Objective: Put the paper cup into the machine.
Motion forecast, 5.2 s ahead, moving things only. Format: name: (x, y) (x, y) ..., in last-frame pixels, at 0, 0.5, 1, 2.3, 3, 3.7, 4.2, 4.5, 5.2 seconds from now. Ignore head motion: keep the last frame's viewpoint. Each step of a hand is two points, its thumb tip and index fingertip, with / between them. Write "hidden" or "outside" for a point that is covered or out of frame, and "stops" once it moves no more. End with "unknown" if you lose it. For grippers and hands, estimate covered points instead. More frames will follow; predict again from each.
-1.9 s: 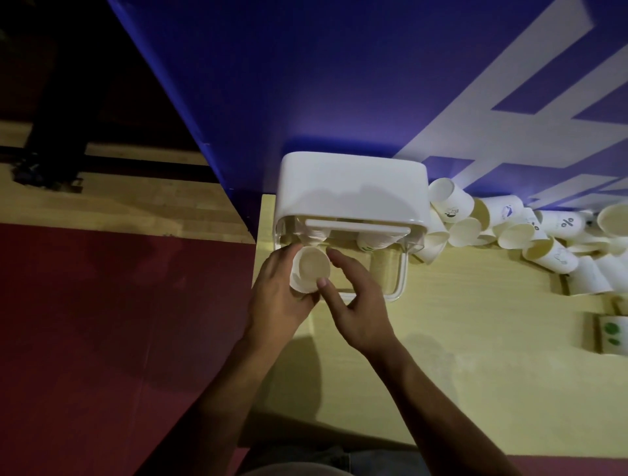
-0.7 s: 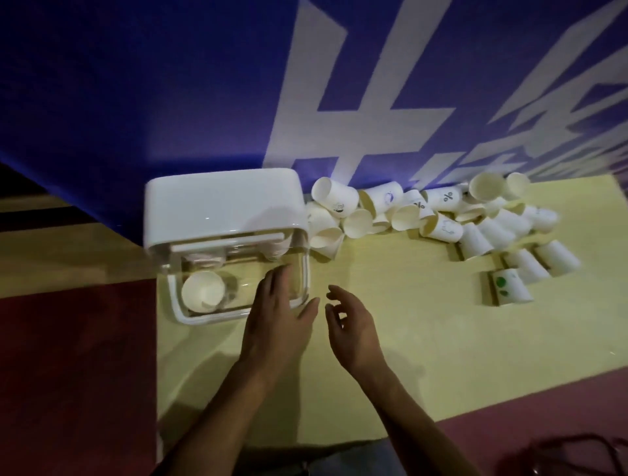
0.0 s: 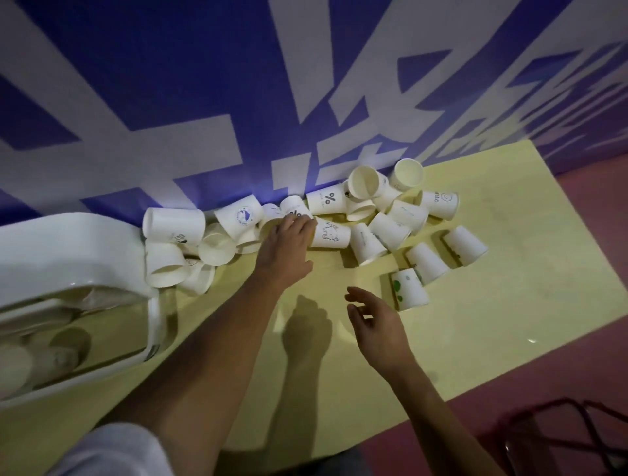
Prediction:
paper cup with cartoon line drawing: (330, 234) (335, 234) (308, 279) outside outside outside (24, 361) (24, 360) (13, 367)
paper cup with round logo: (366, 244) (366, 244) (366, 244) (87, 362) outside hidden hidden hidden hidden
left hand: (313, 264)/(312, 222) (320, 248)/(320, 221) (307, 304)/(293, 262) outside outside outside (17, 378)/outside (27, 375)/outside (249, 320)/(226, 287)
right hand: (352, 305)/(348, 288) (383, 274)/(388, 262) (355, 270)/(375, 247) (39, 399)/(98, 327) outside outside (17, 369)/(19, 339) (16, 363)/(11, 335) (251, 346)/(243, 341)

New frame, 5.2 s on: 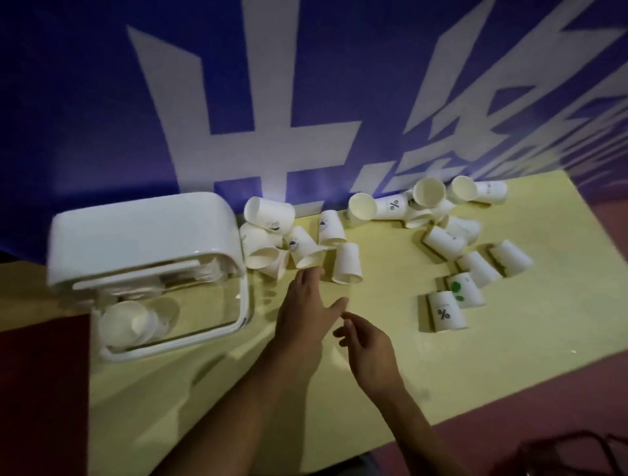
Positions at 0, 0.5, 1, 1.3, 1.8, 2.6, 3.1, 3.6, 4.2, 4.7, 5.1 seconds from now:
white paper cup with dark print: (347, 263) (349, 257) (351, 284) (340, 292) (298, 305) (64, 390) (28, 369) (112, 325) (134, 319) stops
white paper cup: (361, 208) (361, 208) (366, 206) (364, 207) (365, 247) (120, 322) (129, 321) hidden hidden hidden hidden
left hand: (346, 297)/(321, 268) (367, 268)/(340, 266) (378, 280)/(339, 269) (355, 288)/(330, 273) (322, 314)/(292, 286) (97, 394)/(52, 364) (67, 376)/(11, 346) (130, 335)/(102, 301) (153, 329)/(118, 301) (283, 315)/(258, 287) (395, 249)/(376, 219)
right hand: (348, 318)/(336, 316) (436, 316)/(426, 316) (362, 217)/(376, 192) (358, 215)/(368, 194) (355, 259)/(375, 234) (89, 355)/(112, 296) (109, 329)/(132, 295) (127, 327)/(124, 304) (146, 312)/(144, 294) (302, 313)/(293, 300) (415, 289)/(406, 278)

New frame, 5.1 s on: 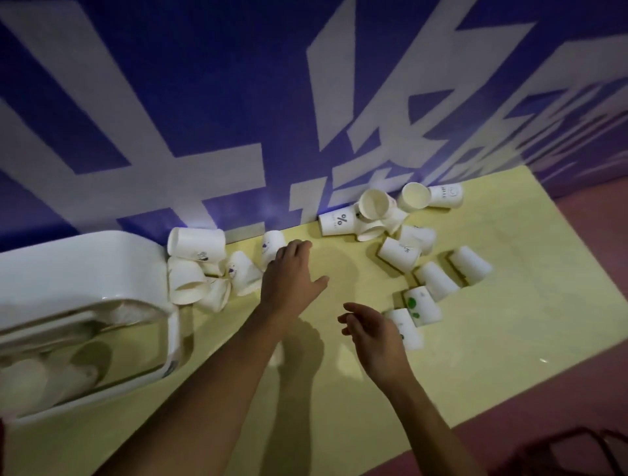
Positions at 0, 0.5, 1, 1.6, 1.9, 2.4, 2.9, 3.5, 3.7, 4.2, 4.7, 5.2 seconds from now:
white paper cup with small logo: (376, 204) (387, 204) (371, 241) (286, 300) (208, 345) outside (31, 381) hidden hidden hidden hidden hidden
white paper cup with small lettering: (398, 254) (398, 254) (397, 254) (371, 261) (279, 295) (98, 383) (81, 385) (17, 386) (32, 381) (35, 381) (27, 384) (27, 384)
left hand: (330, 272)/(310, 241) (388, 223)/(376, 183) (390, 247)/(364, 219) (307, 312)/(278, 278) (232, 361)/(199, 324) (2, 443)/outside (50, 401)/(9, 364) outside outside/(1, 368) outside/(0, 371) (143, 373)/(148, 351) (353, 262)/(344, 224)
right hand: (351, 316)/(342, 305) (405, 286)/(396, 278) (401, 274)/(415, 247) (369, 286)/(394, 249) (266, 335)/(298, 279) (50, 438)/(101, 356) (31, 439)/(72, 366) outside outside outside/(1, 358) (204, 374)/(197, 362) (368, 343)/(364, 337)

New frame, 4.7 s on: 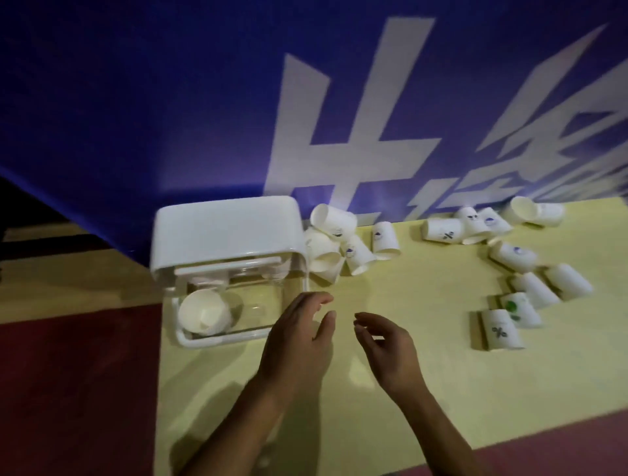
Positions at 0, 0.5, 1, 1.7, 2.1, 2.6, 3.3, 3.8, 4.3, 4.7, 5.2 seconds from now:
paper cup with percent sign: (444, 231) (444, 231) (446, 262) (452, 323) (359, 325) (192, 315) (193, 313) hidden hidden hidden hidden
paper cup with percent sign: (501, 330) (501, 330) (501, 330) (508, 333) (447, 327) (298, 340) (209, 306) (207, 302) (209, 307) stops
left hand: (332, 311)/(332, 296) (472, 259)/(464, 225) (462, 255)/(459, 231) (469, 340)/(446, 303) (379, 340)/(349, 302) (209, 327)/(168, 302) (213, 333)/(189, 289) (177, 301)/(196, 297) (188, 310)/(188, 293) (180, 317)/(175, 305) (395, 328)/(400, 313)
right hand: (357, 328)/(352, 317) (494, 330)/(492, 324) (546, 332)/(545, 328) (503, 347)/(531, 332) (440, 340)/(458, 307) (282, 362)/(306, 316) (192, 331)/(221, 279) (180, 326)/(206, 279) (197, 322)/(217, 284) (215, 314)/(237, 283) (441, 354)/(441, 335)

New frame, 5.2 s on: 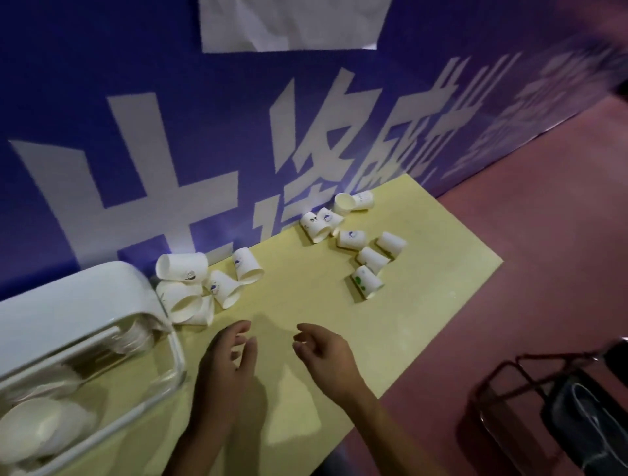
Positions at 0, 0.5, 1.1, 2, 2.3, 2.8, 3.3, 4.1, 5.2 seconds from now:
paper cup with hello smiley: (362, 200) (362, 200) (373, 204) (296, 287) (164, 381) (140, 371) hidden hidden hidden
white paper cup with side print: (391, 244) (391, 244) (391, 244) (360, 250) (250, 325) (215, 358) (157, 361) (152, 372) hidden
left hand: (250, 340)/(251, 325) (389, 230)/(382, 217) (367, 206)/(370, 191) (319, 298)/(283, 274) (196, 388)/(147, 366) (161, 383)/(123, 357) (169, 382)/(132, 354) (134, 388)/(136, 367) (365, 211)/(347, 193)
right hand: (297, 342)/(296, 326) (406, 269)/(403, 262) (424, 266)/(424, 257) (360, 265)/(373, 236) (247, 350)/(262, 302) (210, 386)/(224, 330) (156, 388)/(166, 330) (147, 396)/(135, 347) (396, 289)/(395, 279)

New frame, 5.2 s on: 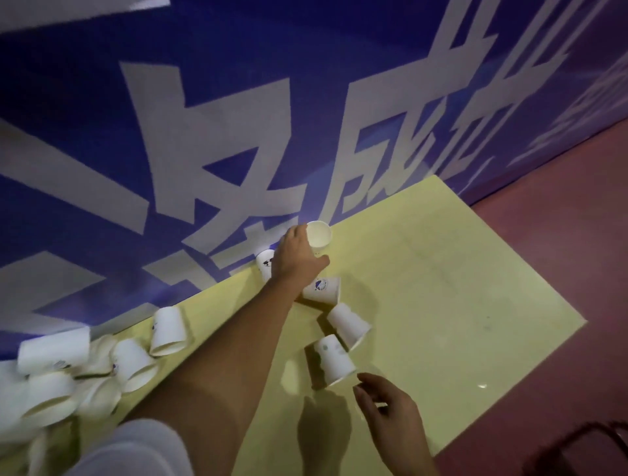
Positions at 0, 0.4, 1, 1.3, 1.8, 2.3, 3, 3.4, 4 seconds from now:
white paper cup: (318, 236) (320, 232) (272, 326) (210, 374) outside outside hidden hidden hidden
paper cup with blue logo: (322, 290) (322, 290) (323, 288) (303, 308) outside outside outside outside outside
left hand: (329, 257)/(307, 228) (335, 240)/(309, 226) (295, 337)/(255, 307) (234, 389)/(194, 352) outside outside outside outside outside/(21, 466)
right hand: (356, 396)/(354, 381) (382, 362)/(382, 348) (326, 305)/(340, 279) (296, 323)/(316, 288) outside/(26, 475) outside outside outside outside

